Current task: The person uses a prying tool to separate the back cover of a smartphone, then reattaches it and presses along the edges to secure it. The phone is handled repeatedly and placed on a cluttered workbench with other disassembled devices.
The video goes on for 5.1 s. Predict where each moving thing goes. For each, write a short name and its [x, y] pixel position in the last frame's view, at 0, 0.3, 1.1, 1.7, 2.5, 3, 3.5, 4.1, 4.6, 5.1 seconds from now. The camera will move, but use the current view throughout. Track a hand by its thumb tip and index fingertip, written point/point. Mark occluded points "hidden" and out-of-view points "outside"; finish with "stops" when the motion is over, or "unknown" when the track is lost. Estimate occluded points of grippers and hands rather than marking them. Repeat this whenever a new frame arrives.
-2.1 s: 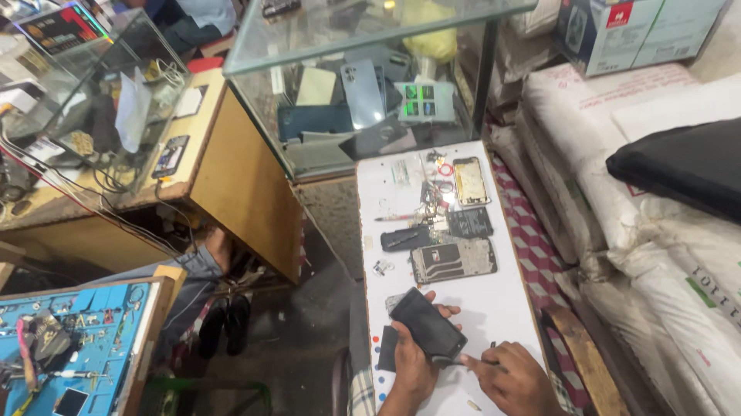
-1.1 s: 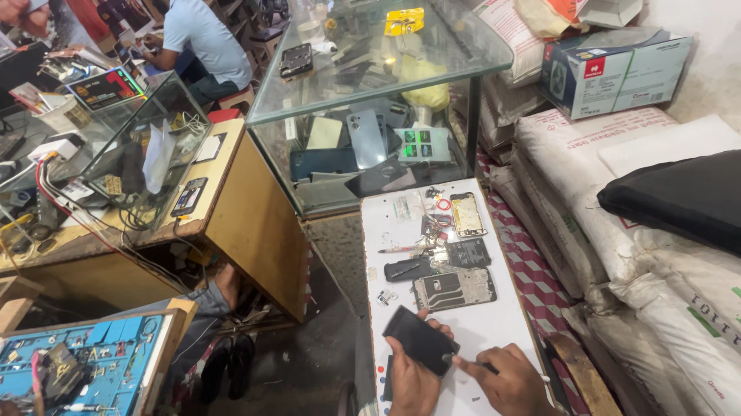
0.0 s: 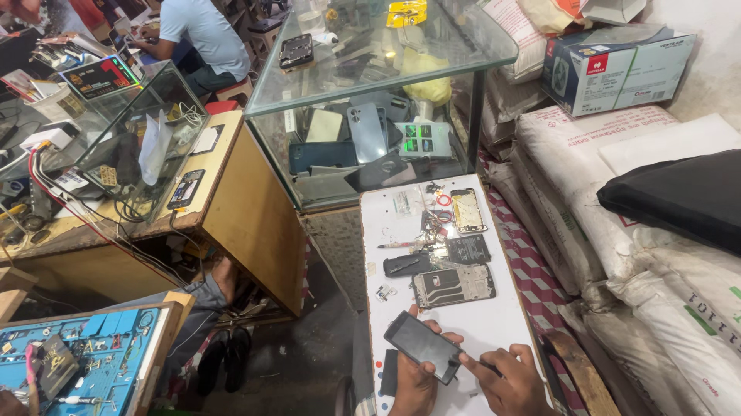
dark prying tool with white tip: [491, 367] [493, 368] [490, 373] [497, 364] [494, 370] [500, 371] [516, 371] [515, 374] [504, 378] [506, 384]
left hand: [432, 362]/[417, 308] [423, 363]/[401, 307] [418, 360]/[394, 305] [419, 354]/[386, 305] [428, 344]/[391, 310] [435, 343]/[398, 312] [427, 339]/[403, 312] [420, 339]/[399, 315] [426, 346]/[395, 316] [425, 349]/[389, 322]
right hand: [480, 369]/[466, 350] [484, 371]/[468, 354] [484, 376]/[465, 365] [475, 370]/[458, 361] [473, 374]/[455, 363] [473, 376]/[457, 366] [470, 380]/[473, 378] [468, 376]/[473, 375] [461, 376]/[471, 378] [471, 387]/[471, 381]

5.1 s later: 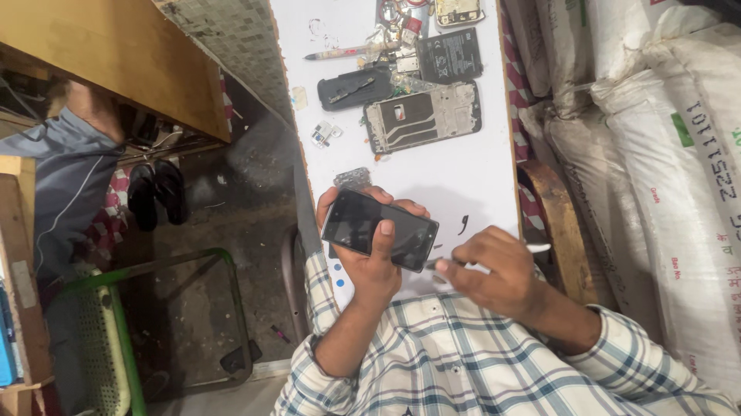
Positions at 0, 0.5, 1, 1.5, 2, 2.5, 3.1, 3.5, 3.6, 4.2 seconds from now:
black smartphone: [380, 231] [406, 240] [419, 223] [383, 229] [326, 237] [355, 237] [380, 242] [403, 227] [397, 227] [401, 214]
dark prying tool with white tip: [489, 257] [549, 185] [514, 223] [525, 221] [522, 230] [497, 237] [497, 224] [497, 226] [495, 229] [499, 224]
left hand: [389, 226]/[338, 189] [435, 259]/[370, 206] [439, 239]/[391, 194] [373, 211]/[360, 186] [324, 217]/[301, 196] [349, 215]/[330, 204] [362, 212]/[354, 209] [399, 193]/[388, 187] [396, 191]/[386, 186] [402, 188]/[389, 181]
right hand: [445, 260]/[446, 256] [529, 180]/[533, 170] [504, 220]/[491, 192] [508, 218]/[503, 186] [502, 229]/[494, 208] [485, 244]/[477, 216] [488, 226]/[479, 214] [486, 226]/[478, 217] [486, 227]/[478, 221] [489, 223]/[481, 214]

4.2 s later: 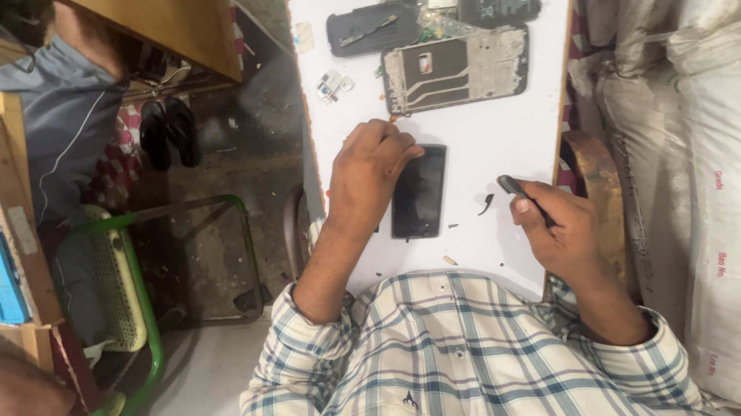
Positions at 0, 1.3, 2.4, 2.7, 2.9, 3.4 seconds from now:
flat black phone battery: hidden [347, 216] [423, 217] [417, 229] [423, 239] [431, 272]
left hand: [422, 153]/[408, 144] [373, 226]/[342, 196] [418, 266]/[432, 172] [423, 272]/[439, 181] [424, 276]/[445, 191] [428, 293]/[451, 205]
right hand: [517, 199]/[509, 188] [505, 196]/[499, 178] [467, 235]/[434, 208] [473, 234]/[438, 203] [467, 253]/[435, 229] [480, 247]/[453, 217]

